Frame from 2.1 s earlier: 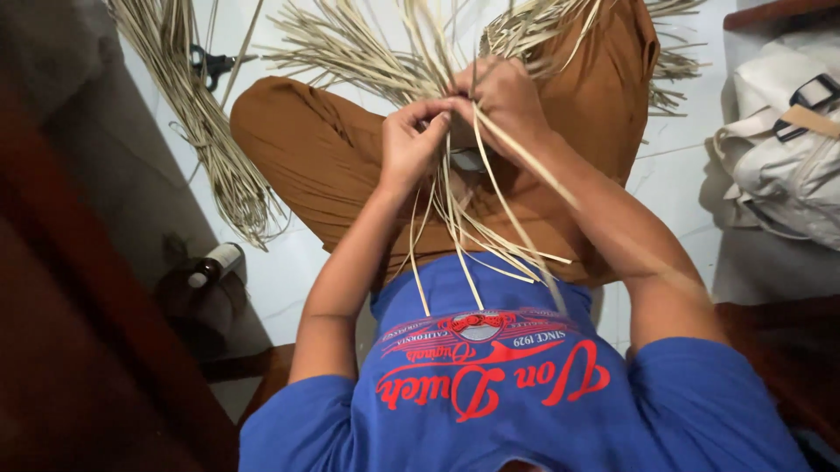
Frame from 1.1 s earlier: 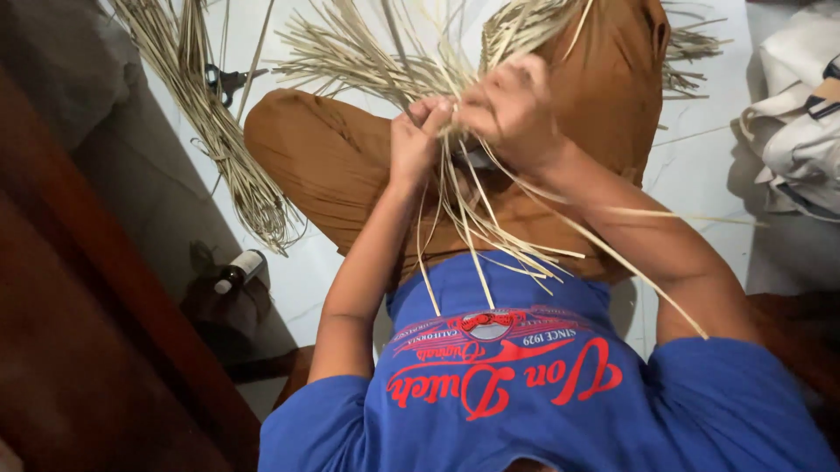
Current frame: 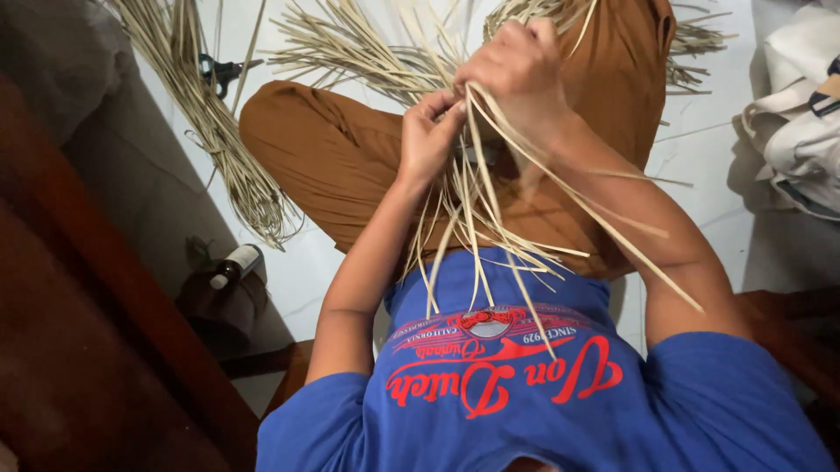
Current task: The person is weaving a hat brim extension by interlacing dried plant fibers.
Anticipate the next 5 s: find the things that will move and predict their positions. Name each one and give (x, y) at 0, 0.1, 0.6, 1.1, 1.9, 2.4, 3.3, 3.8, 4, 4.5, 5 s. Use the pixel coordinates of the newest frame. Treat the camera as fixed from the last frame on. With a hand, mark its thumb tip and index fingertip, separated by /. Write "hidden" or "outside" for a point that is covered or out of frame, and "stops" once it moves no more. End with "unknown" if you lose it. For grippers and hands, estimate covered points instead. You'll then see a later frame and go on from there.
left hand: (466, 109)/(469, 109) (464, 110)/(467, 108) (469, 106)/(470, 109) (469, 104)/(466, 109) (470, 102)/(472, 99) (472, 107)/(471, 99) (480, 98)/(486, 99) (465, 98)/(462, 97) (466, 95)/(461, 97) (475, 107)/(477, 111) (468, 94)/(469, 97)
right hand: (458, 70)/(458, 78) (456, 78)/(459, 64) (467, 80)/(471, 88) (471, 92)/(477, 105) (471, 92)/(482, 93) (462, 63)/(474, 60) (474, 87)/(493, 85) (487, 71)/(499, 83) (481, 89)/(481, 84) (463, 73)/(480, 81) (489, 114)/(504, 113)

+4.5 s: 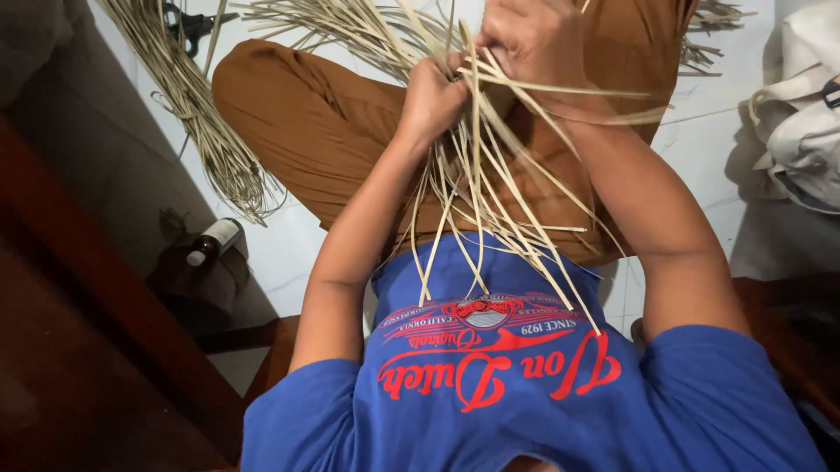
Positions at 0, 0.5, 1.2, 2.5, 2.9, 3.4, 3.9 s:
partly woven straw hat with loose fiber strands: (478, 73) (479, 70) (475, 75) (481, 62) (484, 48) (458, 53) (465, 65)
left hand: (479, 75)/(480, 80) (472, 61)/(472, 64) (432, 19)/(419, 12) (488, 42)/(483, 29) (446, 44)/(439, 17) (405, 30)/(384, 18) (420, 58)/(436, 77)
right hand: (470, 36)/(488, 46) (496, 84)/(513, 84) (483, 113)/(505, 129) (492, 50)/(488, 45) (411, 118)/(390, 92) (499, 61)/(488, 95) (489, 82)/(472, 102)

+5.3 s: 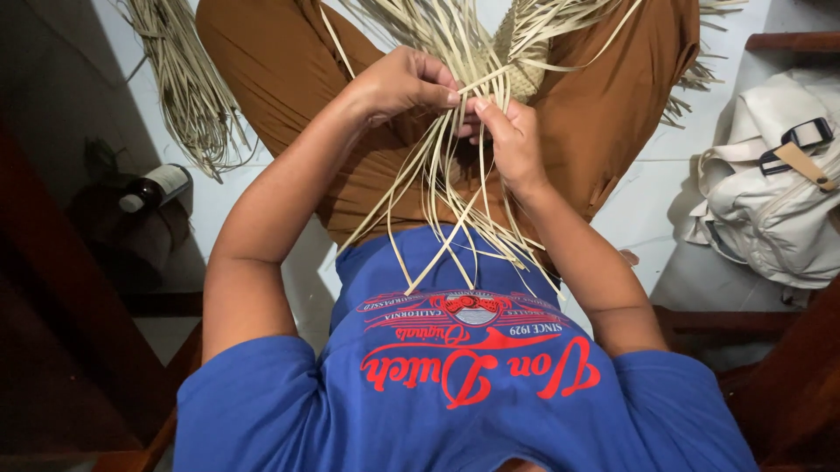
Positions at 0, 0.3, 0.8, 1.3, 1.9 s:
partly woven straw hat with loose fiber strands: (491, 81) (491, 81) (485, 76) (486, 71) (469, 62)
left hand: (452, 101)/(454, 96) (452, 99)/(452, 96) (446, 82)/(447, 86) (446, 73)/(449, 77) (445, 75)/(456, 66)
right hand: (482, 106)/(465, 107) (483, 104)/(467, 105) (493, 93)/(478, 101) (469, 115)/(465, 113) (452, 56)/(462, 47)

